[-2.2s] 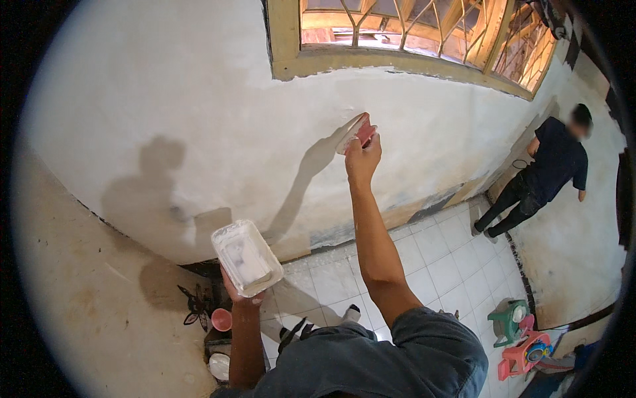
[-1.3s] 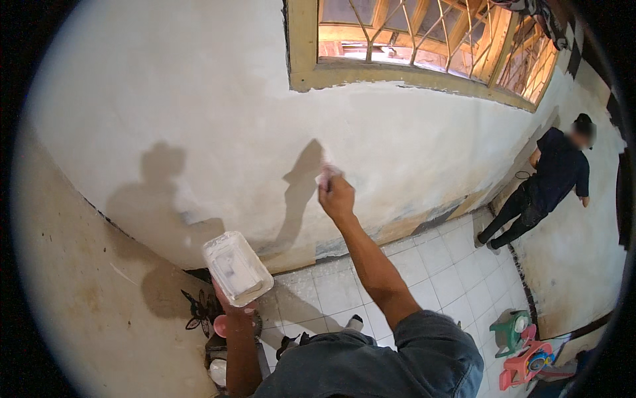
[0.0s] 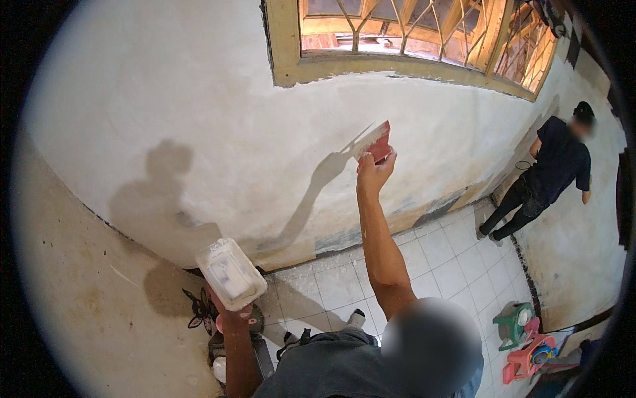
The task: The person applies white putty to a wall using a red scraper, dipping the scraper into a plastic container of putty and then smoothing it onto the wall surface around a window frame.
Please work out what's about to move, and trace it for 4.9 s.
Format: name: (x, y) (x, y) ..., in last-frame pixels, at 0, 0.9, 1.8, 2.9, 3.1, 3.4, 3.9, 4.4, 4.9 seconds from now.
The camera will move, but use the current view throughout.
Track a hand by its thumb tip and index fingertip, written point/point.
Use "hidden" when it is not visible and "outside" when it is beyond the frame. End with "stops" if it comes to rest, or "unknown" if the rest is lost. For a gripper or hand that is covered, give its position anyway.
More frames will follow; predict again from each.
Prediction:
red plastic scraper: (375, 144) (391, 166) (432, 121) (313, 155) (303, 116) (292, 154) (336, 135) (360, 124) (335, 136)
plastic putty container: (232, 274) (227, 278) (255, 270) (241, 278) (237, 277) (232, 280) (233, 282) (218, 297) (217, 295)
left hand: (211, 285)/(219, 269) (212, 288)/(218, 274) (241, 283)/(246, 265) (235, 296)/(228, 276) (230, 292)/(224, 273) (222, 297)/(220, 277) (218, 292)/(221, 274) (206, 312)/(209, 293) (205, 306)/(207, 290)
right hand: (370, 152)/(378, 145) (384, 179)/(395, 168) (427, 130)/(426, 124) (328, 173)/(322, 168) (315, 145)/(312, 139) (310, 172)/(306, 167) (349, 152)/(340, 144) (349, 142)/(358, 126) (327, 156)/(330, 144)

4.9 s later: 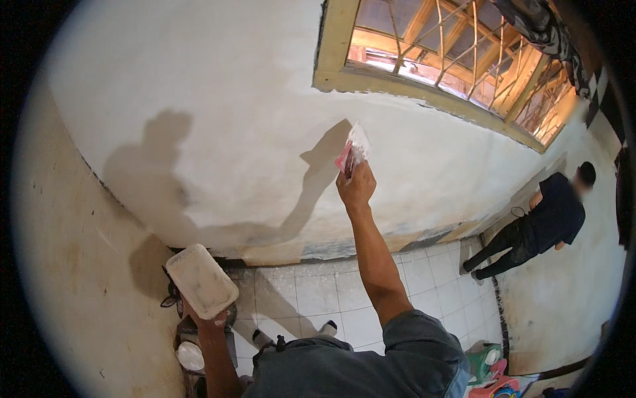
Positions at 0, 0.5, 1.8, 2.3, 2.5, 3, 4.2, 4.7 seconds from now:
red plastic scraper: (354, 149) (325, 195) (315, 124) (354, 156) (342, 153) (386, 177) (324, 193) (291, 161)
left hand: (188, 290)/(193, 273) (194, 301)/(187, 271) (187, 284)/(200, 265) (184, 294)/(195, 275) (185, 298)/(195, 277) (189, 302)/(197, 275) (198, 299)/(188, 278) (200, 291)/(200, 272)
right hand: (342, 167)/(348, 155) (318, 203)/(326, 190) (305, 147)/(313, 138) (342, 171)/(348, 161) (330, 170)/(332, 164) (377, 182)/(393, 178) (326, 207)/(326, 193) (288, 181)/(288, 176)

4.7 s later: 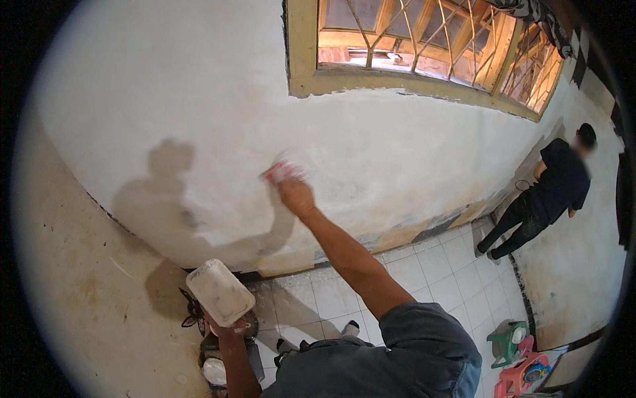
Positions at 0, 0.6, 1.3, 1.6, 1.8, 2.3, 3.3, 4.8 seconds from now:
red plastic scraper: (282, 170) (321, 118) (365, 143) (249, 203) (287, 154) (279, 200) (300, 255) (304, 249)
plastic putty container: (220, 293) (210, 297) (217, 292) (210, 291) (208, 294) (222, 291) (268, 265) (272, 261)
left hand: (212, 307)/(210, 289) (233, 320)/(199, 295) (199, 303)/(207, 285) (194, 301)/(201, 283) (193, 307)/(200, 289) (205, 299)/(214, 281) (240, 265)/(260, 253) (245, 256)/(268, 251)
right hand: (282, 190)/(281, 185) (318, 146)/(319, 144) (351, 155)/(361, 150) (263, 222)/(252, 215) (287, 172)/(286, 161) (281, 217)/(279, 207) (306, 256)/(306, 258) (308, 244)/(309, 240)

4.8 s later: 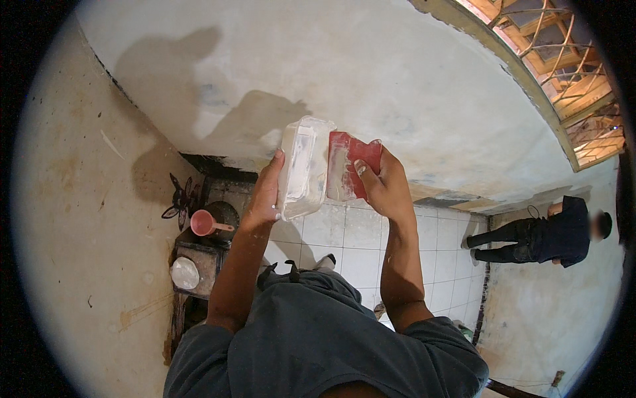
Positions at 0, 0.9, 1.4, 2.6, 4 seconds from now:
red plastic scraper: (353, 166) (343, 164) (350, 162) (341, 182) (356, 182)
left hand: (275, 151)/(302, 154) (280, 145)/(307, 145) (275, 142)/(304, 138) (286, 149)/(312, 148) (269, 157)/(293, 144)
right hand: (361, 162)/(361, 159) (350, 167)/(351, 159) (358, 168)/(355, 168) (353, 182)/(349, 184) (357, 201)/(358, 196)

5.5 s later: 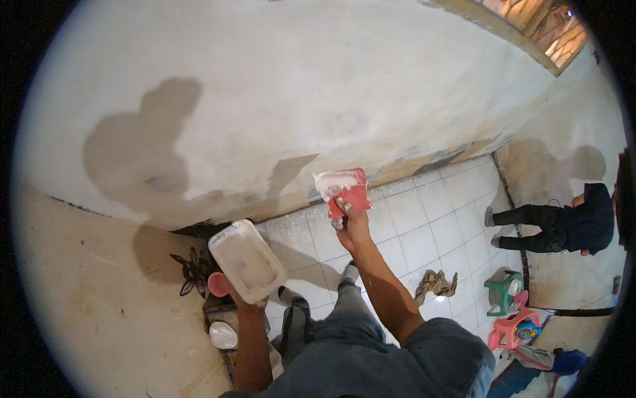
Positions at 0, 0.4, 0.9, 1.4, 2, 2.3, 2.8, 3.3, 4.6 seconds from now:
red plastic scraper: (342, 190) (341, 211) (334, 200) (314, 212) (303, 216) (323, 213) (293, 208) (300, 196) (329, 198)
plastic putty container: (247, 261) (279, 279) (283, 278) (282, 286) (277, 292) (278, 292) (275, 304) (272, 300) (280, 299)
left hand: (224, 273)/(238, 253) (260, 280)/(272, 269) (266, 278)/(277, 270) (263, 288)/(272, 281) (260, 293)/(269, 286) (262, 293)/(272, 286) (260, 305)/(268, 298) (257, 300)/(264, 293) (266, 302)/(271, 293)
right hand: (339, 201)/(343, 195) (338, 217)/(340, 213) (330, 206)/(333, 202) (311, 217)/(312, 215) (300, 220)/(300, 216) (319, 219)/(319, 218) (290, 215)/(293, 206) (294, 204)/(306, 197) (318, 204)/(326, 200)

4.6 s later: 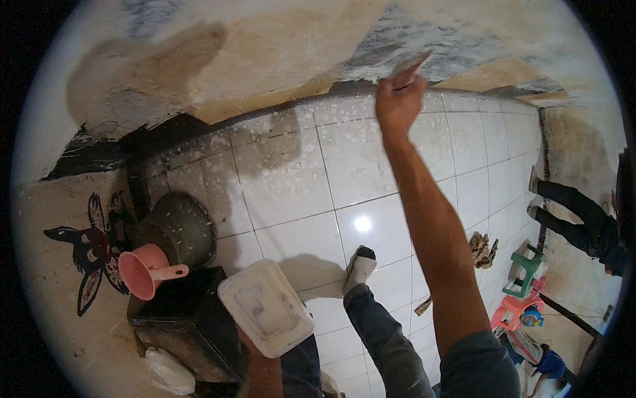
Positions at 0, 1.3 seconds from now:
red plastic scraper: (409, 72) (419, 84)
right hand: (379, 81)/(400, 75) (408, 87)/(408, 90)

